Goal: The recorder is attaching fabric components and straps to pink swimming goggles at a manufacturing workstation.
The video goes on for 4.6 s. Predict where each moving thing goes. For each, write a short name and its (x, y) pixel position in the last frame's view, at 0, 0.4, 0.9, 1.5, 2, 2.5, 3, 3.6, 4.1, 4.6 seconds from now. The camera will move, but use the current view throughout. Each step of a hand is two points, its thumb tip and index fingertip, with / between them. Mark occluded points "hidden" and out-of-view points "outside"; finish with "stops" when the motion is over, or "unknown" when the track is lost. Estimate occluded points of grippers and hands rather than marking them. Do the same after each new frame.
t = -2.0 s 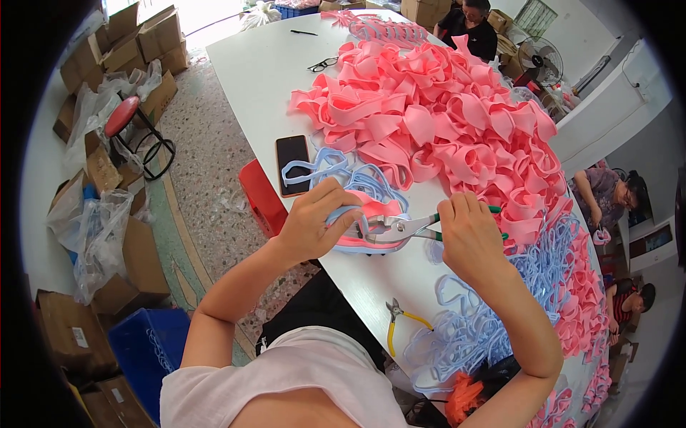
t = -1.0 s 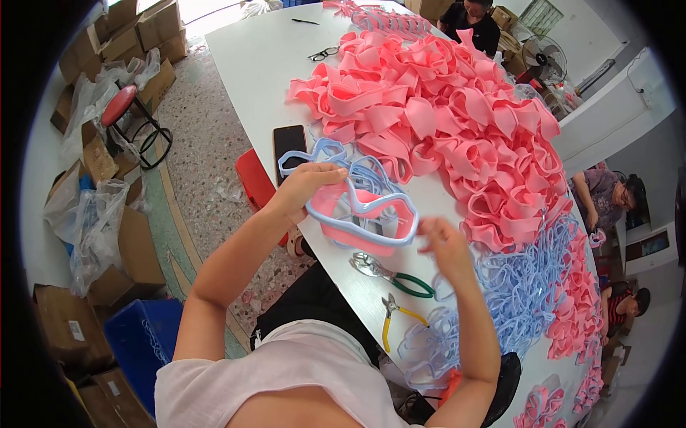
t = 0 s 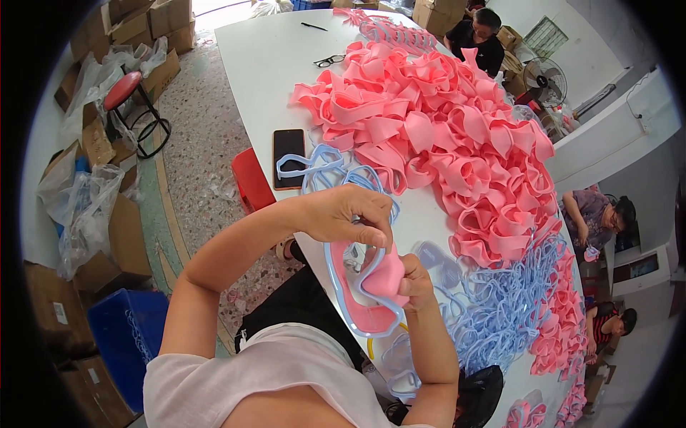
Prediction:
pink goggles with blue rim: (367, 284) (384, 231) (372, 242) (385, 195) (389, 195) (380, 197) (377, 199) (382, 211) (376, 232) (377, 236)
left hand: (383, 245)/(382, 243) (380, 203)/(380, 185) (378, 222)/(386, 206) (383, 232)/(380, 223) (380, 234)/(379, 224) (377, 241)/(379, 235) (390, 252)/(398, 244) (362, 209)/(353, 174) (360, 218)/(361, 203) (367, 224)/(367, 207)
right hand: (401, 280)/(377, 269) (408, 258)/(394, 235) (415, 238)/(414, 213) (405, 235)/(422, 220) (411, 239)/(432, 225) (398, 245)/(424, 231) (396, 250)/(423, 232) (421, 249)/(436, 229) (423, 251)/(440, 233) (413, 253)/(422, 254)

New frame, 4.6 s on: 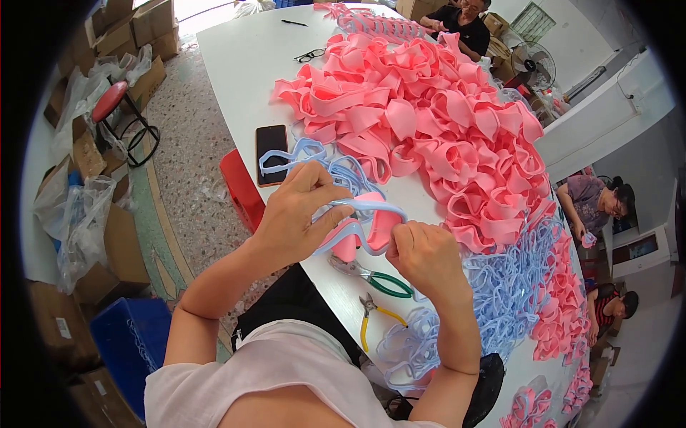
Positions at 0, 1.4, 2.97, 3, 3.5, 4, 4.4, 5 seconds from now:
pink goggles with blue rim: (358, 226) (360, 183) (363, 185) (366, 188) (378, 210) (401, 251) (406, 260) (346, 213)
left hand: (346, 214)/(345, 196) (340, 212)/(344, 211) (341, 237)/(355, 218) (336, 212)/(340, 182) (353, 195)/(340, 187) (372, 253)/(350, 243) (382, 289)/(350, 266) (324, 241)/(297, 221)
right hand: (398, 242)/(407, 242) (384, 221)/(394, 213) (399, 213)/(405, 206) (402, 214)/(406, 208) (431, 204)/(415, 208) (449, 270)/(452, 263) (464, 270)/(455, 259) (396, 297)/(398, 274)

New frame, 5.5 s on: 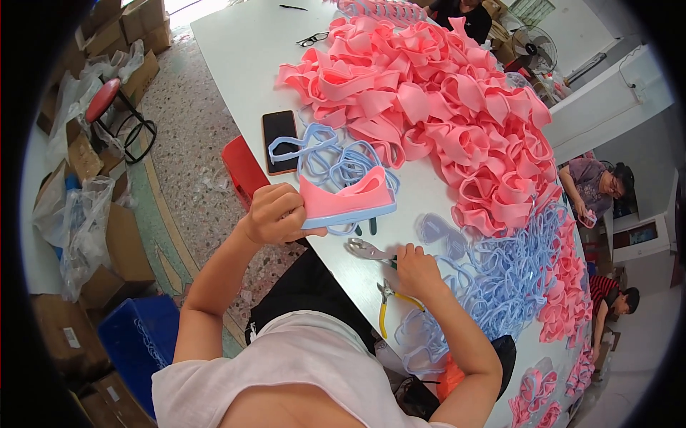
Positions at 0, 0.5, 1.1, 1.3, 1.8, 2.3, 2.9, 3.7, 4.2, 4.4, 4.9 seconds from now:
pink goggles with blue rim: (347, 202) (341, 203) (350, 213) (352, 211) (353, 217) (349, 196) (391, 226) (405, 227) (412, 215) stops
green-handled silver pliers: (384, 257) (401, 224) (407, 231) (410, 229) (431, 230) (432, 230) (399, 269) stops
left hand: (326, 230)/(298, 214) (324, 229)/(296, 216) (337, 245)/(305, 228) (342, 244)/(309, 225) (337, 249)/(303, 233) (330, 227)/(301, 214) (368, 250)/(342, 227) (396, 241)/(362, 233) (375, 177)/(371, 199) (355, 162)/(376, 192) (375, 187)/(375, 189)
right hand: (408, 267)/(405, 257) (449, 231)/(442, 205) (441, 219)/(444, 212) (442, 213)/(446, 208) (464, 205)/(465, 195) (446, 240)/(453, 229) (435, 229)/(442, 214) (454, 208)/(453, 223) (472, 199)/(463, 213) (476, 206)/(464, 214) (482, 211)/(462, 214)

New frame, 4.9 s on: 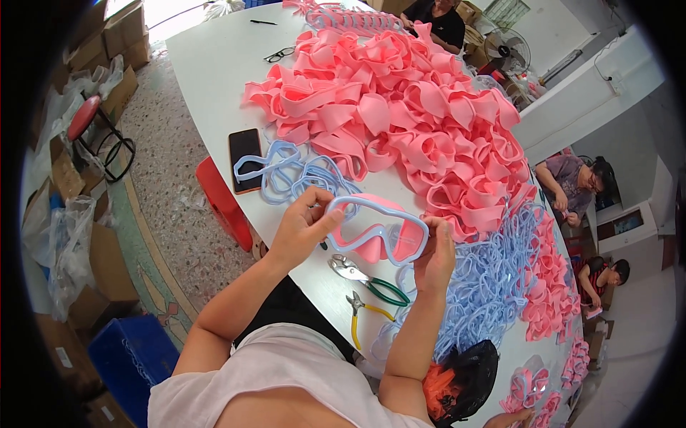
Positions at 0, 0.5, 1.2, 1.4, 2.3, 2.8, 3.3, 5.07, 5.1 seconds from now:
pink goggles with blue rim: (376, 228) (383, 240) (468, 230) (544, 289) hidden hidden hidden hidden hidden
light blue goggle rim: hidden hidden hidden hidden (333, 182) (344, 165) (341, 196) (321, 275) (321, 274)
left hand: (332, 202)/(334, 203) (373, 263)/(361, 247) (340, 204)/(335, 183) (332, 205)/(328, 186) (279, 215)/(277, 198) (263, 211)/(268, 202) (291, 190)/(302, 181) (297, 264)/(299, 249) (296, 263)/(298, 249)
right hand: (447, 219)/(425, 223) (442, 221)/(426, 230) (499, 242)/(502, 247) (553, 293)/(559, 299) (385, 185)/(386, 174) (368, 170)/(376, 165) (378, 188)/(370, 180) (354, 270)/(353, 252) (353, 271)/(353, 252)

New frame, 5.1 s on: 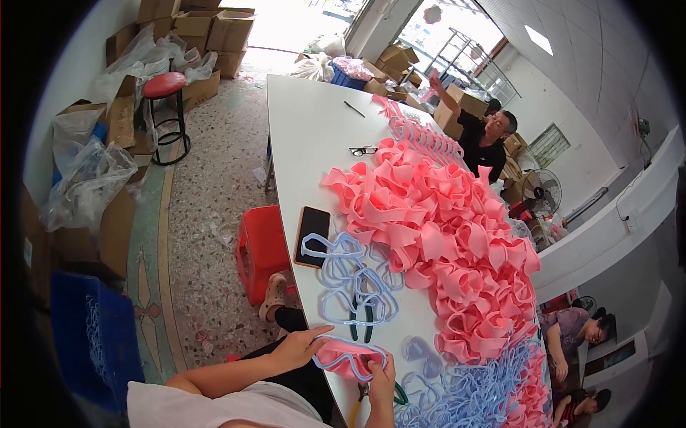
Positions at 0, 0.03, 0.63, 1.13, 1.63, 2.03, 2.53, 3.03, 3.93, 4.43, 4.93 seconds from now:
light blue goggle rim: (349, 357) (350, 357) (343, 358) (338, 363) (336, 364) (334, 351) (330, 355) (332, 357) (342, 357) (354, 354) (371, 349)
pink goggle skirt with lens: (349, 358) (350, 359) (350, 358) (348, 362) (350, 364) (338, 356) (330, 357) (331, 358) (340, 359) (350, 353) (365, 353)
left hand: (327, 341)/(332, 329) (326, 340)/(331, 329) (327, 360)/(323, 347) (323, 360)/(319, 354) (322, 338)/(325, 335) (312, 329)/(311, 330) (312, 340)/(312, 337) (313, 349)/(317, 337) (318, 340)/(322, 333) (324, 332)/(333, 327) (339, 323)/(345, 318)
right hand: (371, 362)/(375, 347) (370, 362)/(374, 347) (372, 362)/(381, 343) (375, 364)/(375, 354) (374, 370)/(372, 359) (363, 358)/(375, 345) (358, 357)/(357, 342) (353, 359)/(353, 348) (362, 359)/(366, 354) (390, 362)/(394, 350) (379, 374)/(366, 348)

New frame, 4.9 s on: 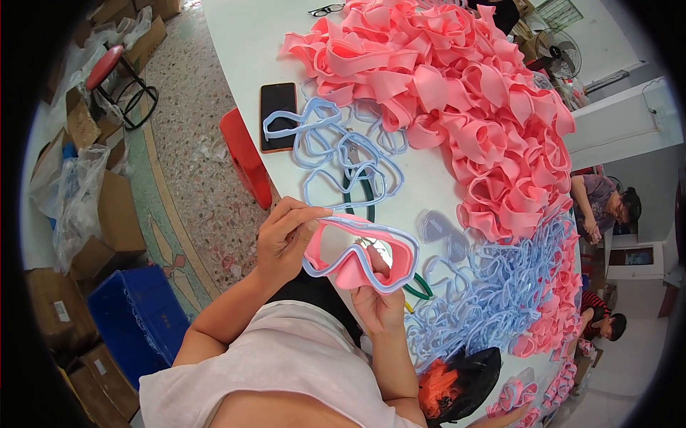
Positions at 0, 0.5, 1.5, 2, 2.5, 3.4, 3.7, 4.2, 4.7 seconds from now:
light blue goggle rim: (360, 251) (363, 257) (362, 247) (373, 253) (372, 250) (372, 255) (373, 251) (368, 247) (376, 259)
pink goggle skirt with lens: (359, 254) (360, 254) (361, 248) (371, 256) (369, 251) (367, 262) (369, 259) (366, 255) (374, 268)
left hand: (316, 221)/(324, 211) (320, 224)/(329, 212) (319, 221)/(328, 209) (334, 229)/(342, 219) (332, 222)/(339, 211) (331, 231)/(340, 223) (331, 228)/(340, 220) (350, 258)/(358, 222) (358, 283)/(365, 228)
right hand: (383, 280)/(364, 243) (372, 270)/(376, 240) (341, 287)/(364, 238) (342, 264)/(377, 241) (362, 296)/(370, 237) (393, 256)/(403, 251) (401, 254)/(406, 243) (385, 250)/(390, 237) (411, 254)/(415, 236)

